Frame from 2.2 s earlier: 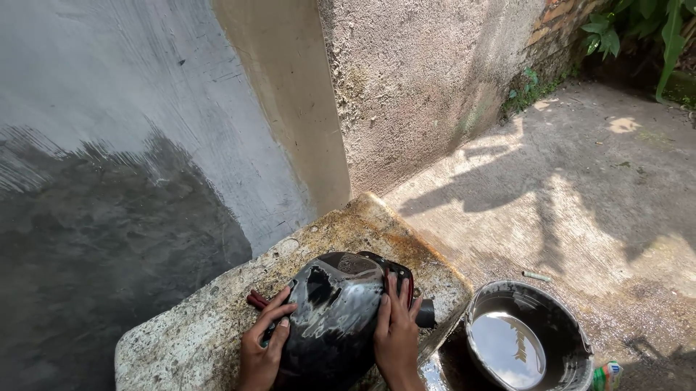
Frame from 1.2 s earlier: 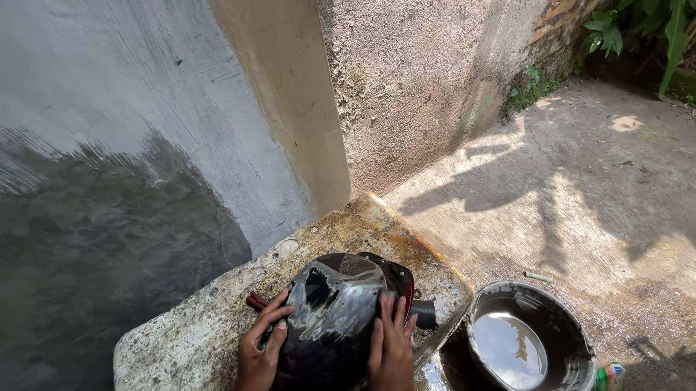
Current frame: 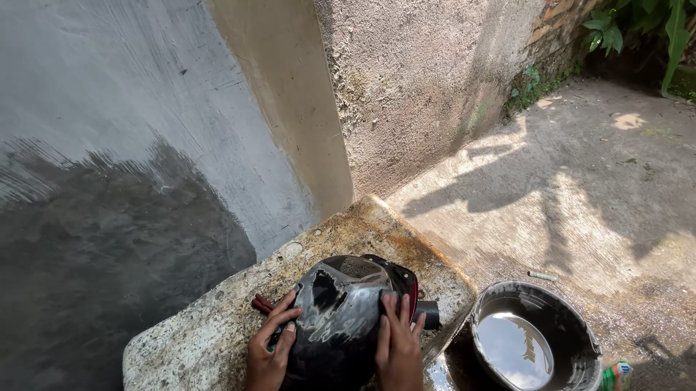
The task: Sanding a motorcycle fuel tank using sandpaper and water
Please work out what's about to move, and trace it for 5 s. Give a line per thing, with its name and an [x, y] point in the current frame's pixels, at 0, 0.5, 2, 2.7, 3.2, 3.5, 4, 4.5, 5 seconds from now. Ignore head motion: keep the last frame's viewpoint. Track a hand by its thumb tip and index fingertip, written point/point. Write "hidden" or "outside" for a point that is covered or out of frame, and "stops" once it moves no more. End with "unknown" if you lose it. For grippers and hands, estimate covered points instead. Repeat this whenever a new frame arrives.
small dark sandpaper piece: [387, 298] [395, 290] [396, 295] [378, 316] [387, 311] [381, 315] [378, 311] [379, 309] [387, 293]
right hand: [381, 325]/[385, 302] [390, 315]/[392, 292] [388, 320]/[392, 294] [377, 338]/[377, 313] [384, 334]/[385, 310] [381, 335]/[384, 309] [379, 332]/[378, 307] [379, 331]/[378, 306] [388, 315]/[385, 292]

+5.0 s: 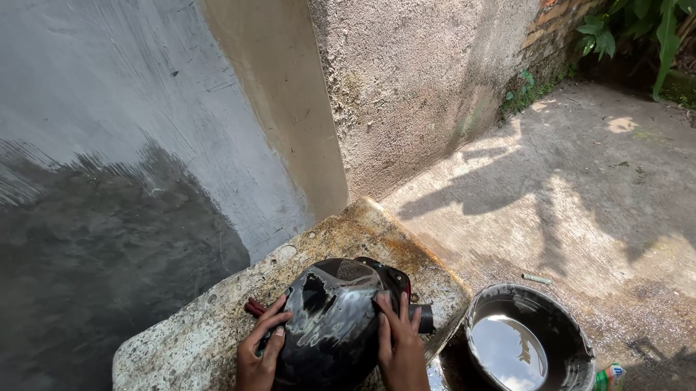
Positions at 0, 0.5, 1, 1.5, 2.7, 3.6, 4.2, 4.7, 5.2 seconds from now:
small dark sandpaper piece: [382, 299] [381, 290] [382, 278] [384, 273] [382, 314] [383, 305] [380, 319] [378, 320] [382, 308]
right hand: [382, 321]/[380, 298] [379, 311]/[379, 288] [381, 296]/[379, 276] [382, 289]/[381, 270] [381, 339]/[381, 312] [380, 328]/[379, 302] [376, 342]/[375, 318] [375, 344]/[374, 321] [381, 332]/[380, 308]

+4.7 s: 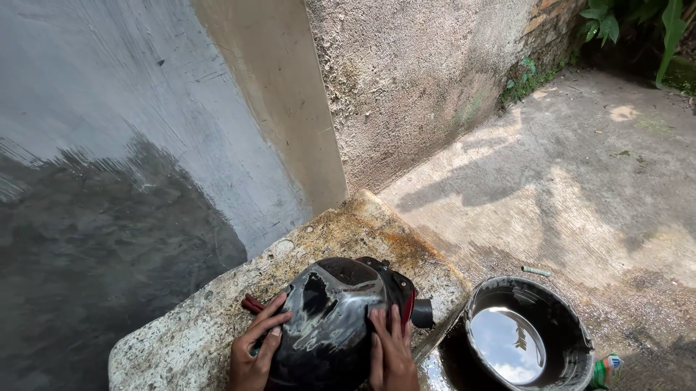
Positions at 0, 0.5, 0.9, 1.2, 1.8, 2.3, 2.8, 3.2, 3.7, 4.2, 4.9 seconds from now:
small dark sandpaper piece: [376, 313] [380, 301] [377, 311] [387, 298] [375, 317] [379, 303] [379, 290] [376, 304] [384, 294] [385, 284] [383, 305]
right hand: [373, 337]/[372, 314] [379, 325]/[378, 301] [377, 335]/[375, 310] [381, 327]/[385, 298] [368, 348]/[371, 322] [374, 331]/[375, 305] [376, 314]/[378, 290] [373, 330]/[375, 304] [379, 321]/[381, 296] [381, 311]/[381, 286] [381, 328]/[382, 302]

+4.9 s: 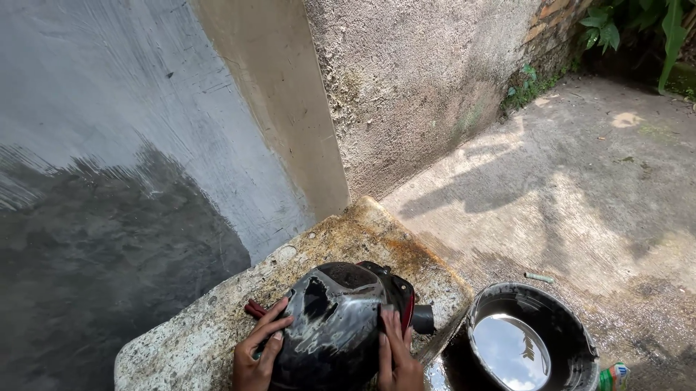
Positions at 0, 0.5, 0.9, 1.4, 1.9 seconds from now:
small dark sandpaper piece: [385, 313] [384, 320] [383, 313] [376, 321] [370, 327]
right hand: [382, 336]/[384, 310] [381, 346]/[382, 321] [379, 337]/[381, 310] [372, 350]/[373, 325] [369, 350]/[370, 325]

